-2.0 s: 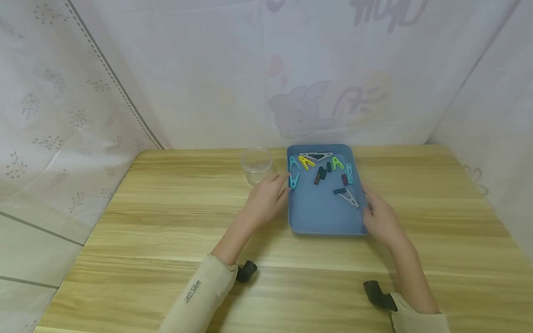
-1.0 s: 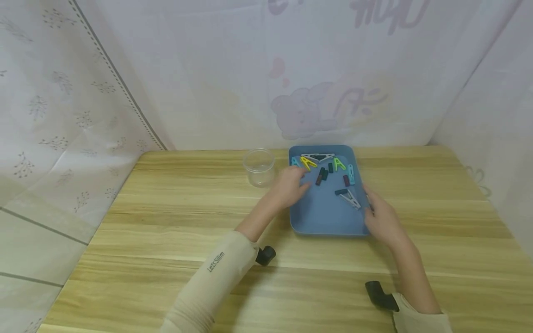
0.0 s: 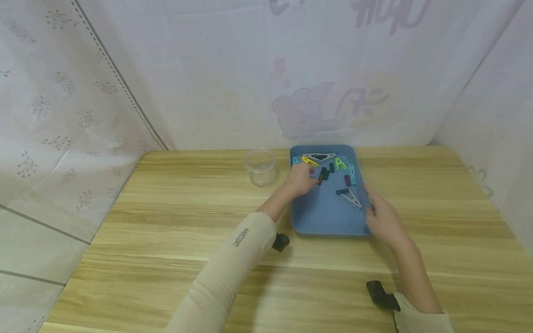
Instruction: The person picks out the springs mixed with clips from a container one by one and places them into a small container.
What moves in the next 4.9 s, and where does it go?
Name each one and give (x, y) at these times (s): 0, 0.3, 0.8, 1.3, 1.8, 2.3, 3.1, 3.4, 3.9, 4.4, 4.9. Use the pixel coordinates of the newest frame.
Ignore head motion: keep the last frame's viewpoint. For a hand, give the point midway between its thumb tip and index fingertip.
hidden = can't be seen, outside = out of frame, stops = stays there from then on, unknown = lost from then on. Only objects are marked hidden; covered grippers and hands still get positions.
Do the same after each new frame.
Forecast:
brown spring: (320, 180) (320, 181) (319, 179) (318, 178) (317, 176) (318, 175) (320, 172) (320, 171) (317, 169) (313, 167) (307, 165)
left hand: (327, 180) (325, 179) (327, 184) (329, 185) (329, 182) (331, 177) (332, 174) (331, 172) (329, 171) (323, 169) (318, 168)

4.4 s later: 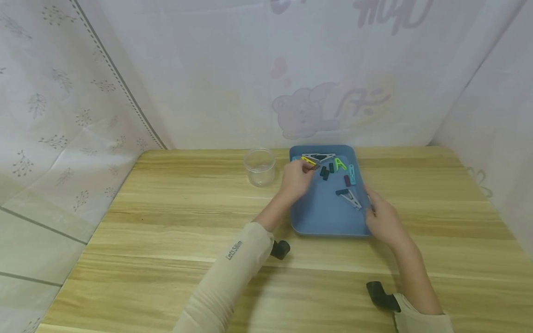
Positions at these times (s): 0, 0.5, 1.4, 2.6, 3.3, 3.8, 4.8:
brown spring: (313, 167) (307, 166) (297, 163) (285, 160) (280, 156) (272, 154) (262, 154)
left hand: (323, 169) (318, 168) (309, 163) (296, 162) (288, 159) (283, 156) (272, 156)

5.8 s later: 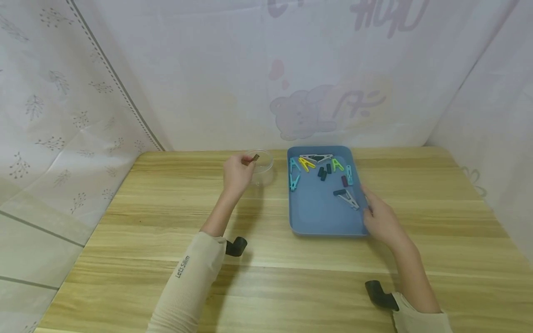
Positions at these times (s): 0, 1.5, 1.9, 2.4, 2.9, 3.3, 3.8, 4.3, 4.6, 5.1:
brown spring: (254, 159) (261, 180) stops
left hand: (263, 162) (265, 161) (266, 159) (274, 157) (287, 158) (296, 157) (307, 160) (317, 165) (323, 167) (330, 169)

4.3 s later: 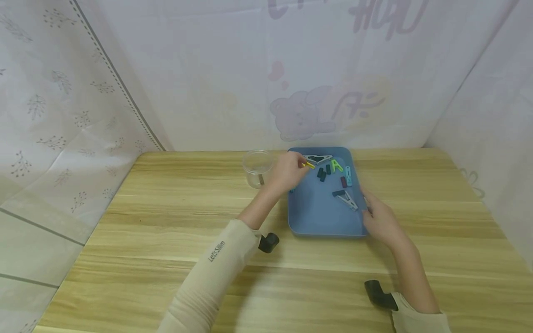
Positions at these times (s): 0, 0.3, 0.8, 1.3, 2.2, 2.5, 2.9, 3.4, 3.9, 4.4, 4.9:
left hand: (316, 165) (322, 167) (329, 170) (332, 179) (339, 183) (340, 186) (346, 188) stops

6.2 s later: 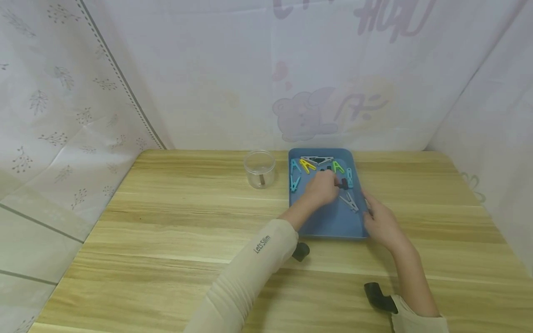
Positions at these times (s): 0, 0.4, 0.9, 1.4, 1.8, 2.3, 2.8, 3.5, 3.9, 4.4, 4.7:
dark blue spring: (340, 186) (340, 183) (340, 181) (340, 178) (339, 175) (335, 172) (330, 170) (324, 167) (320, 165) (316, 162) (313, 160)
left hand: (348, 187) (349, 184) (347, 182) (347, 178) (345, 176) (342, 172) (338, 169) (331, 167) (327, 164) (321, 163) (319, 161)

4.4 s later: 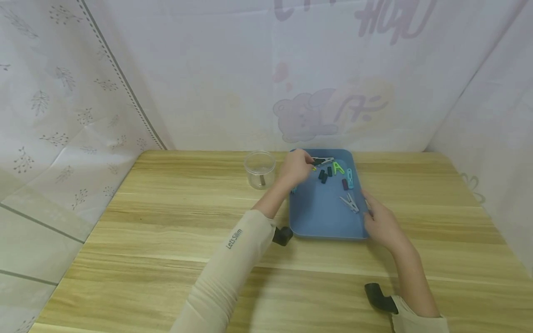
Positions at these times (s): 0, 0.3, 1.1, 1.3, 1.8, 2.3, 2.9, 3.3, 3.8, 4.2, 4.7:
dark blue spring: (316, 163) (313, 161) (303, 157) (300, 155) (295, 154) (292, 152) (285, 151) (281, 151) (277, 150) (271, 151) (266, 152)
left hand: (321, 163) (319, 162) (309, 157) (307, 156) (302, 155) (299, 153) (293, 153) (289, 153) (285, 153) (279, 154) (274, 155)

